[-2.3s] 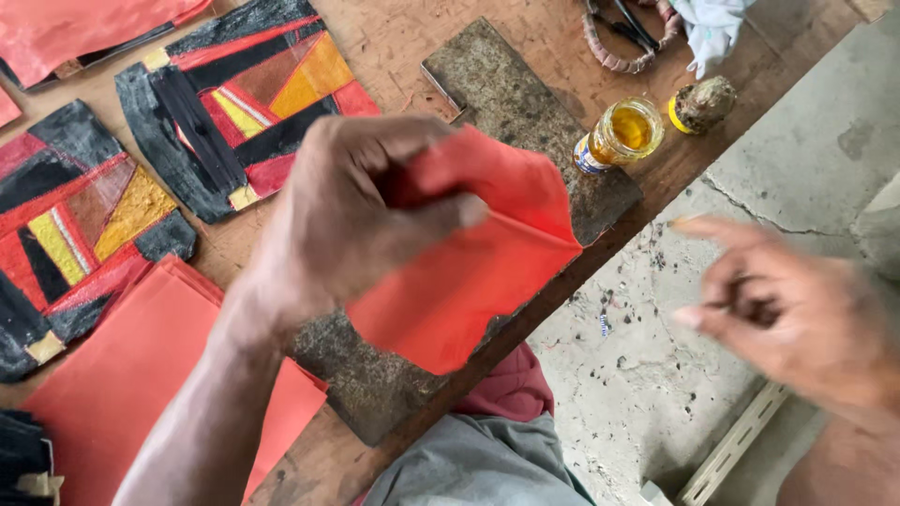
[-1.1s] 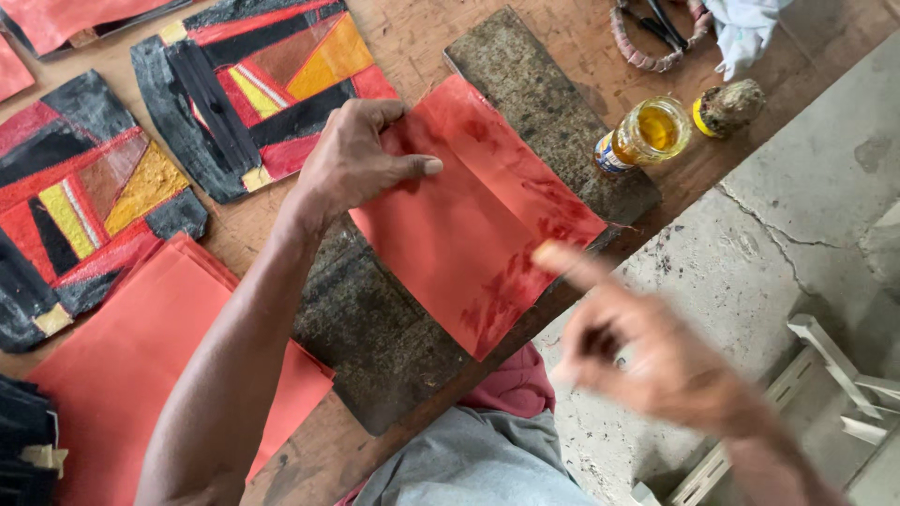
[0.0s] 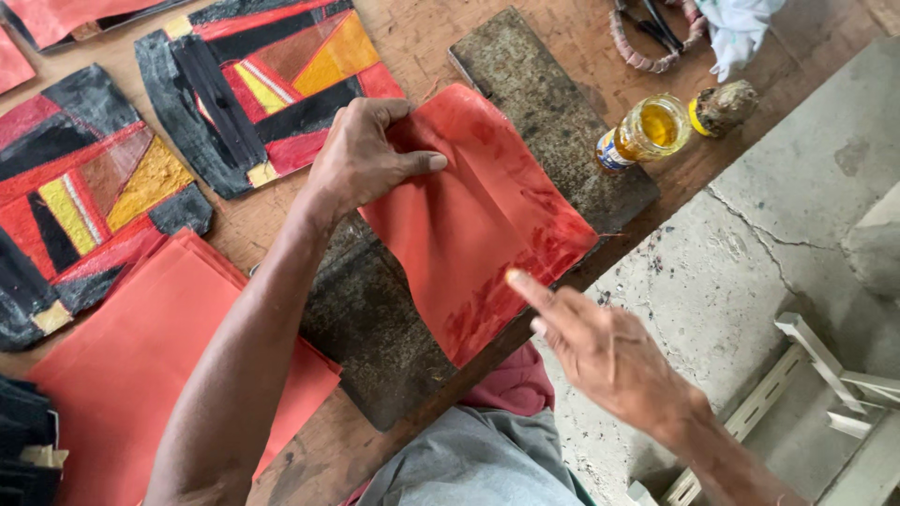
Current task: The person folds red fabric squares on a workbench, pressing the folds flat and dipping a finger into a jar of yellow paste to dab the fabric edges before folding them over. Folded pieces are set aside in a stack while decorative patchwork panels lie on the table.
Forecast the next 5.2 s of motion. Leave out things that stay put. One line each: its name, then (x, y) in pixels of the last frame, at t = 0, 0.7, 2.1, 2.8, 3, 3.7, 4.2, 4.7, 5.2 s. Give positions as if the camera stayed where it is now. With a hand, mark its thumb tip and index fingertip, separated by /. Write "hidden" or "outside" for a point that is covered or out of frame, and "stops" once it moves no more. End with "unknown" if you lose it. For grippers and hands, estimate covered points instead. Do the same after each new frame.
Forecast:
red fabric square: (475, 222) (453, 218) (461, 223) (465, 240) (464, 236) (485, 240) (484, 238) (482, 234) (479, 232)
left hand: (438, 160)/(425, 135) (416, 158)/(403, 84) (457, 306)/(393, 228) (462, 330)/(390, 239) (460, 331)/(395, 242) (455, 340)/(409, 271) (455, 338)/(399, 258) stops
right hand: (530, 337)/(506, 271) (650, 269)/(644, 231) (689, 263)/(712, 211) (607, 268)/(611, 210) (604, 269)/(610, 212) (651, 209)/(653, 146) (675, 196)/(676, 135) (631, 334)/(639, 243) (565, 360)/(564, 278)

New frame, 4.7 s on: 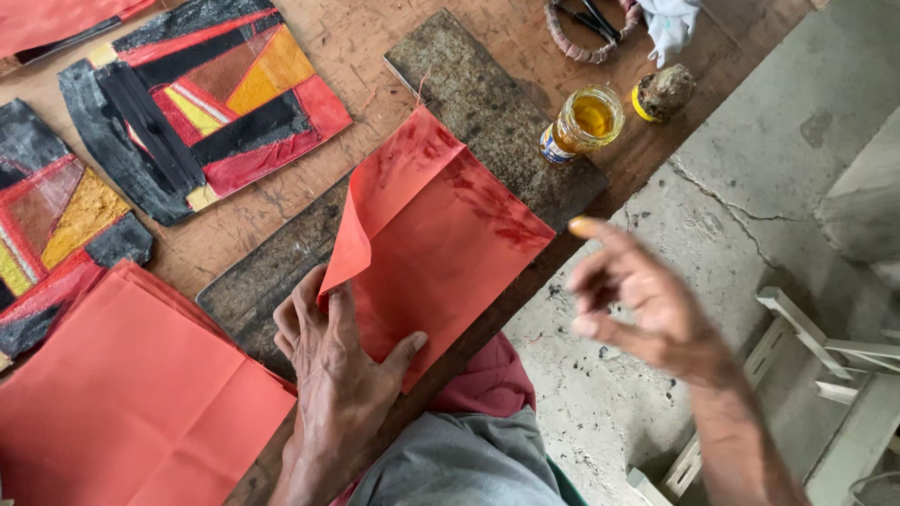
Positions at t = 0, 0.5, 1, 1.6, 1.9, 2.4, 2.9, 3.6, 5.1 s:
red fabric square: (436, 239) (432, 237) (429, 239) (434, 241) (432, 241) (416, 247) stops
left hand: (417, 342)/(347, 266) (418, 343)/(349, 267) (419, 342)/(350, 268) (421, 339)/(350, 259) (394, 314)/(336, 259) (309, 250)/(294, 220) (336, 235)/(355, 211) (330, 237)/(362, 186) (334, 233)/(362, 179)
right hand: (588, 326)/(589, 234) (532, 357)/(523, 275) (495, 385)/(475, 310) (469, 409)/(430, 362) (464, 418)/(430, 369) (623, 257)/(629, 177) (583, 190)/(578, 147) (622, 285)/(628, 198) (474, 409)/(431, 325)

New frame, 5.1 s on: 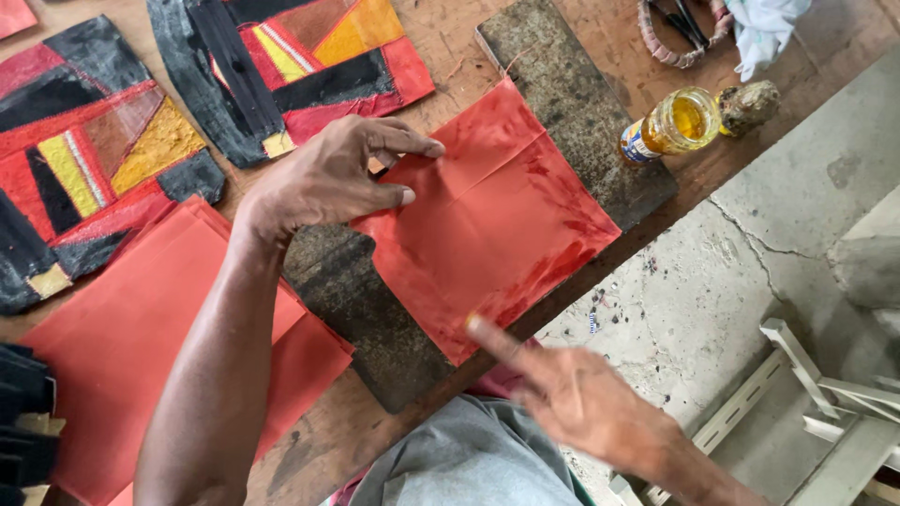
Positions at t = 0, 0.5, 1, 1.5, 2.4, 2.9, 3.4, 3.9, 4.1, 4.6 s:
red fabric square: (485, 222) (486, 227) (486, 225) (480, 225) (477, 227) (480, 225) (483, 228) (477, 228) (480, 227) (515, 250)
left hand: (403, 200)/(437, 150) (402, 198)/(438, 150) (402, 198)/(438, 149) (401, 201)/(435, 153) (403, 199)/(436, 153) (403, 199)/(438, 153) (402, 198)/(436, 150) (398, 201)/(437, 152) (401, 200)/(444, 150) (437, 259)/(515, 210)
right hand: (511, 394)/(481, 306) (531, 378)/(485, 317) (531, 376)/(471, 313) (612, 286)/(612, 237) (569, 342)/(553, 256) (533, 368)/(526, 260) (494, 400)/(465, 301) (603, 306)/(605, 224) (634, 292)/(672, 220) (593, 172)/(592, 40)

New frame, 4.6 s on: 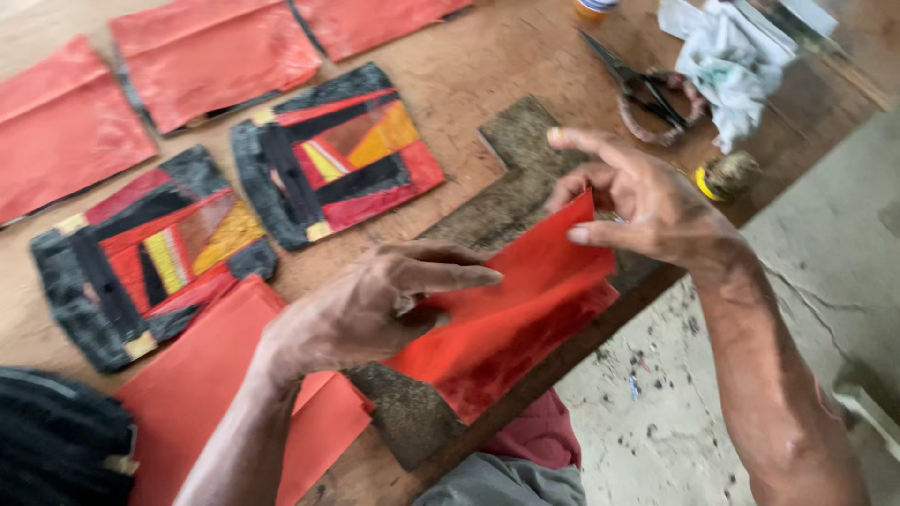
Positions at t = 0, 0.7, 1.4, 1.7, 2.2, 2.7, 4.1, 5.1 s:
red fabric square: (509, 312) (458, 239) (359, 160) (362, 162) (361, 163) (357, 163) (330, 158) (330, 158)
red fabric square: (232, 408) (232, 408) (232, 408) (232, 408) (232, 408) (232, 408) (221, 444) (353, 360)
left hand: (441, 321)/(502, 278) (319, 220)/(333, 206) (256, 138)/(252, 112) (267, 137)/(259, 118) (267, 138)/(260, 113) (200, 106)/(183, 80) (253, 326)/(244, 322) (285, 354)/(248, 331)
right hand: (576, 243)/(564, 138) (525, 117)/(513, 38) (363, 80)/(369, 8) (371, 87)/(400, 18) (374, 46)/(358, 3) (358, 40)/(347, 3) (295, 316)/(246, 248) (510, 265)/(496, 186)

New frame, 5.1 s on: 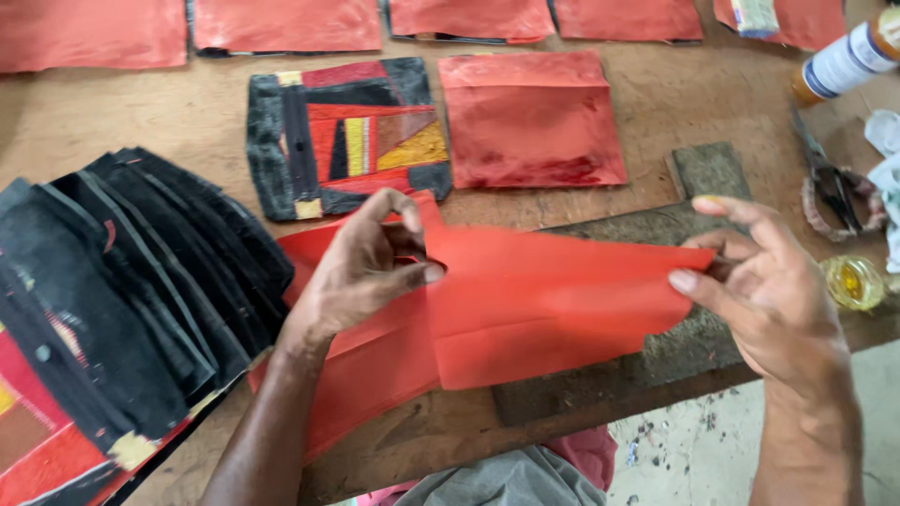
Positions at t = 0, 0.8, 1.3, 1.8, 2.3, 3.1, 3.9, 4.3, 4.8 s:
red fabric square: (548, 302) (632, 308) (735, 360) (684, 302) (715, 327) (638, 300) (654, 280) (663, 285) (652, 284)
left hand: (436, 272)/(416, 238) (595, 269)/(623, 228) (703, 397)/(809, 318) (619, 297)/(696, 228) (714, 385)/(711, 335) (574, 273)/(640, 228) (575, 232)/(650, 214) (615, 255)/(657, 217) (596, 273)/(657, 213)
right hand: (679, 284)/(700, 207) (741, 406)/(781, 362) (830, 394)/(870, 324) (815, 345)/(818, 289) (815, 348)/(818, 290) (835, 362)/(868, 299) (650, 402)/(697, 371) (648, 403)/(707, 365) (708, 422)/(740, 355)

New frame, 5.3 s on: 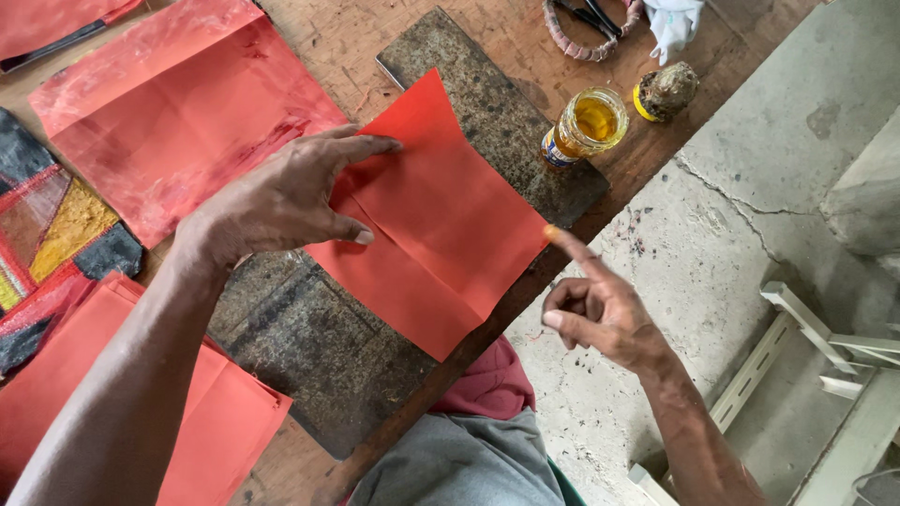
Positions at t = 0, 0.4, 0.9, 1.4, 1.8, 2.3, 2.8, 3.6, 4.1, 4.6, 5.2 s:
red fabric square: (429, 219) (426, 224) (438, 259) (420, 319) (425, 237) (424, 236) (426, 225) (419, 230) stops
left hand: (370, 244)/(393, 139) (363, 244)/(392, 142) (382, 322)/(433, 179) (344, 342)/(381, 208) (351, 251)/(384, 150) (346, 259)/(382, 148) (347, 246)/(384, 142) (375, 173)/(397, 140) (367, 169)/(385, 141) (372, 174)/(390, 142) (371, 171)/(384, 135)
right hand: (548, 329)/(538, 257) (515, 367)/(501, 288) (606, 308)/(664, 209) (520, 297)/(539, 184) (551, 256)/(576, 182) (481, 410)/(466, 329) (470, 418)/(437, 344) (541, 317)/(527, 257) (616, 195)/(607, 140) (636, 198)/(618, 140) (550, 330)/(527, 257)

